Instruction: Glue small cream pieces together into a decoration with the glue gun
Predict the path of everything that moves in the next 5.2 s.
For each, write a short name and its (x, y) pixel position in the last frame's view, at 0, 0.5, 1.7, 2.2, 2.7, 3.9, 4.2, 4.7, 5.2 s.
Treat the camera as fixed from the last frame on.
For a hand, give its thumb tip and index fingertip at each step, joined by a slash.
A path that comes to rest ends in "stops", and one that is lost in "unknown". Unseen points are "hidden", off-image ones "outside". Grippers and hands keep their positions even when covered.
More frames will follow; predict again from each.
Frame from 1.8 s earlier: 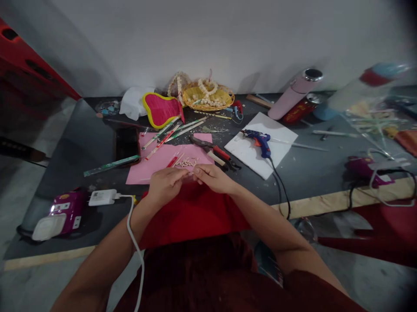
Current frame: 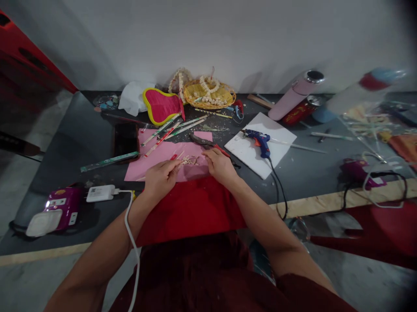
thin wooden stick: (181, 162) (180, 162) (187, 168) (185, 167) (186, 167) (186, 168) (187, 167) (186, 167) (183, 166)
right hand: (207, 157)/(200, 154) (199, 164)/(195, 164) (190, 170)/(189, 169) (190, 169)/(188, 168) (190, 169)/(189, 169) (189, 169)/(187, 168) (189, 170)/(187, 168) (189, 170)/(188, 168) (204, 166)/(204, 167)

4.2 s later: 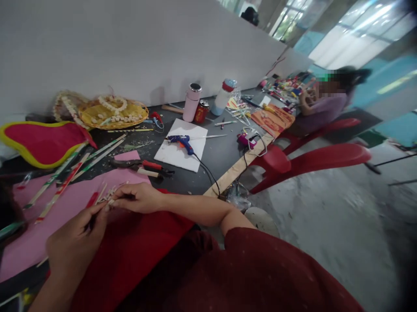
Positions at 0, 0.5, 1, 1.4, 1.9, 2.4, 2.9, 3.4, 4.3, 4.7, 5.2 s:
pruning shears with red and cream handles: (138, 166) (138, 166) (138, 166) (138, 166) (134, 167) (149, 143) (122, 181) (118, 189) (120, 193) (121, 195) (121, 190)
thin wooden stick: (108, 205) (107, 204) (104, 206) (104, 205) (102, 206) (103, 204) (65, 207) (69, 212) (73, 220) (72, 221) (82, 211)
left hand: (105, 208)/(104, 202) (104, 210)/(105, 203) (104, 209)/(102, 206) (104, 210)/(106, 205) (104, 212)/(109, 205) (103, 210)/(107, 205) (63, 213)/(72, 208) (75, 214)/(84, 213) (79, 219)/(91, 223) (82, 218)/(93, 227) (87, 213)/(92, 207)
right hand: (111, 207)/(109, 205) (112, 207)/(111, 204) (134, 191)/(135, 192) (170, 167)/(166, 166) (137, 180)/(141, 172) (140, 166)/(148, 161) (143, 191)/(124, 187) (141, 197)/(119, 194) (135, 195)/(116, 182) (136, 196)/(115, 184) (137, 192)/(120, 180)

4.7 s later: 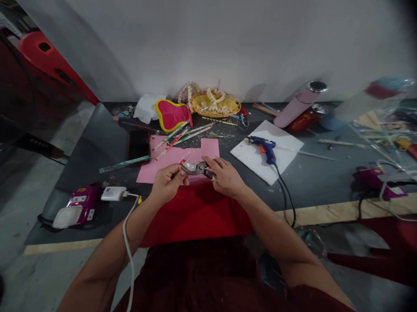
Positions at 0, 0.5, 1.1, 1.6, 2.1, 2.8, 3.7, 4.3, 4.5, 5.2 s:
pruning shears with red and cream handles: (201, 168) (203, 164) (202, 166) (203, 165) (202, 166) (205, 167) (220, 152) stops
thin wooden stick: (180, 169) (184, 166) (184, 168) (184, 166) (184, 169) (186, 172) (197, 171) (198, 175) stops
left hand: (186, 170)/(187, 180) (187, 169)/(188, 167) (185, 170)/(189, 175) (187, 169)/(189, 169) (187, 171)/(190, 178) (189, 173)/(192, 179) (195, 176)/(199, 170) (193, 177)/(194, 171) (195, 176)/(196, 171) (192, 178)/(197, 176)
right hand: (211, 175)/(202, 158) (214, 172)/(206, 157) (214, 174)/(205, 155) (214, 172)/(206, 158) (216, 176)/(205, 156) (219, 174)/(206, 156) (223, 157)/(228, 147) (202, 177)/(200, 180) (201, 176)/(200, 180) (205, 171)/(200, 182)

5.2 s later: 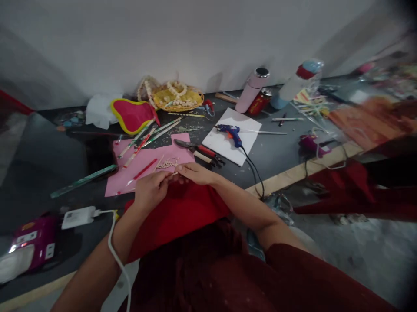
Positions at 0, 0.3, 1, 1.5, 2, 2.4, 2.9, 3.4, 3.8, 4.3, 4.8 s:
thin wooden stick: (173, 174) (173, 176) (164, 169) (164, 168) (162, 166) (162, 166) (164, 167) (166, 167) (169, 170) stops
left hand: (166, 178)/(172, 174) (168, 179)/(174, 176) (163, 172)/(166, 168) (163, 171)/(165, 167) (162, 170)/(164, 165) (160, 170)/(164, 165) (163, 171)/(165, 166) (165, 172)/(168, 166) (166, 175)/(171, 170) stops
right hand: (176, 168)/(175, 180) (176, 173)/(177, 182) (186, 158)/(183, 160) (187, 163)/(180, 160) (184, 166)/(175, 163) (187, 163)/(180, 162) (183, 166)/(177, 166) (176, 171)/(173, 172) (176, 171)/(174, 168) (175, 172)/(173, 174) (175, 172)/(172, 173)

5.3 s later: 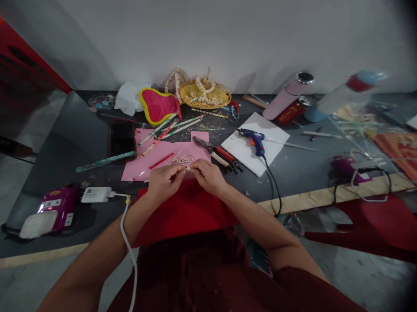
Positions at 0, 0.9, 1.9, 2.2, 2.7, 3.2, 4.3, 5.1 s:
pruning shears with red and cream handles: (212, 148) (212, 148) (211, 149) (221, 145) (212, 145) (192, 155) (190, 158) (189, 160)
thin wooden stick: (186, 169) (186, 168) (180, 164) (180, 163) (176, 154) (166, 153) (168, 158) (167, 159)
left hand: (185, 172)/(187, 169) (185, 172)/(187, 169) (179, 168)/(180, 165) (179, 167)/(181, 164) (174, 161)/(176, 159) (165, 157)/(168, 152) (174, 162)/(176, 165) (174, 164)/(175, 173)
right hand: (192, 170)/(188, 171) (191, 170)/(188, 171) (213, 158)/(218, 153) (218, 147)/(220, 149) (217, 172)/(215, 167) (207, 171)/(195, 161) (202, 171)/(192, 150) (204, 170)/(193, 151)

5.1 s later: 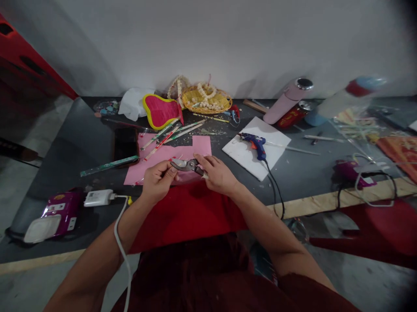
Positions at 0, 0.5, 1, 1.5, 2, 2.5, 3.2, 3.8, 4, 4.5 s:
pruning shears with red and cream handles: (192, 165) (196, 165) (195, 165) (195, 167) (195, 169) (195, 172) (208, 163) (205, 143) stops
thin wooden stick: (170, 164) (171, 162) (170, 163) (171, 165) (173, 169) (174, 173) (160, 160) (186, 168) (188, 172) (188, 179)
left hand: (177, 168)/(177, 177) (176, 167)/(177, 171) (175, 167)/(177, 172) (175, 168)/(177, 172) (180, 172)/(179, 181) (181, 174)/(182, 184) (162, 163)/(167, 170) (183, 174)/(185, 169) (184, 176)/(189, 172) (186, 181)/(188, 182)
right hand: (206, 174)/(195, 155) (259, 145)/(253, 138) (263, 157)/(262, 154) (195, 187)/(193, 153) (206, 179)/(196, 160) (205, 180)/(194, 162) (216, 168)/(203, 149) (200, 153)/(198, 156) (189, 177)/(189, 180) (192, 179)/(195, 190)

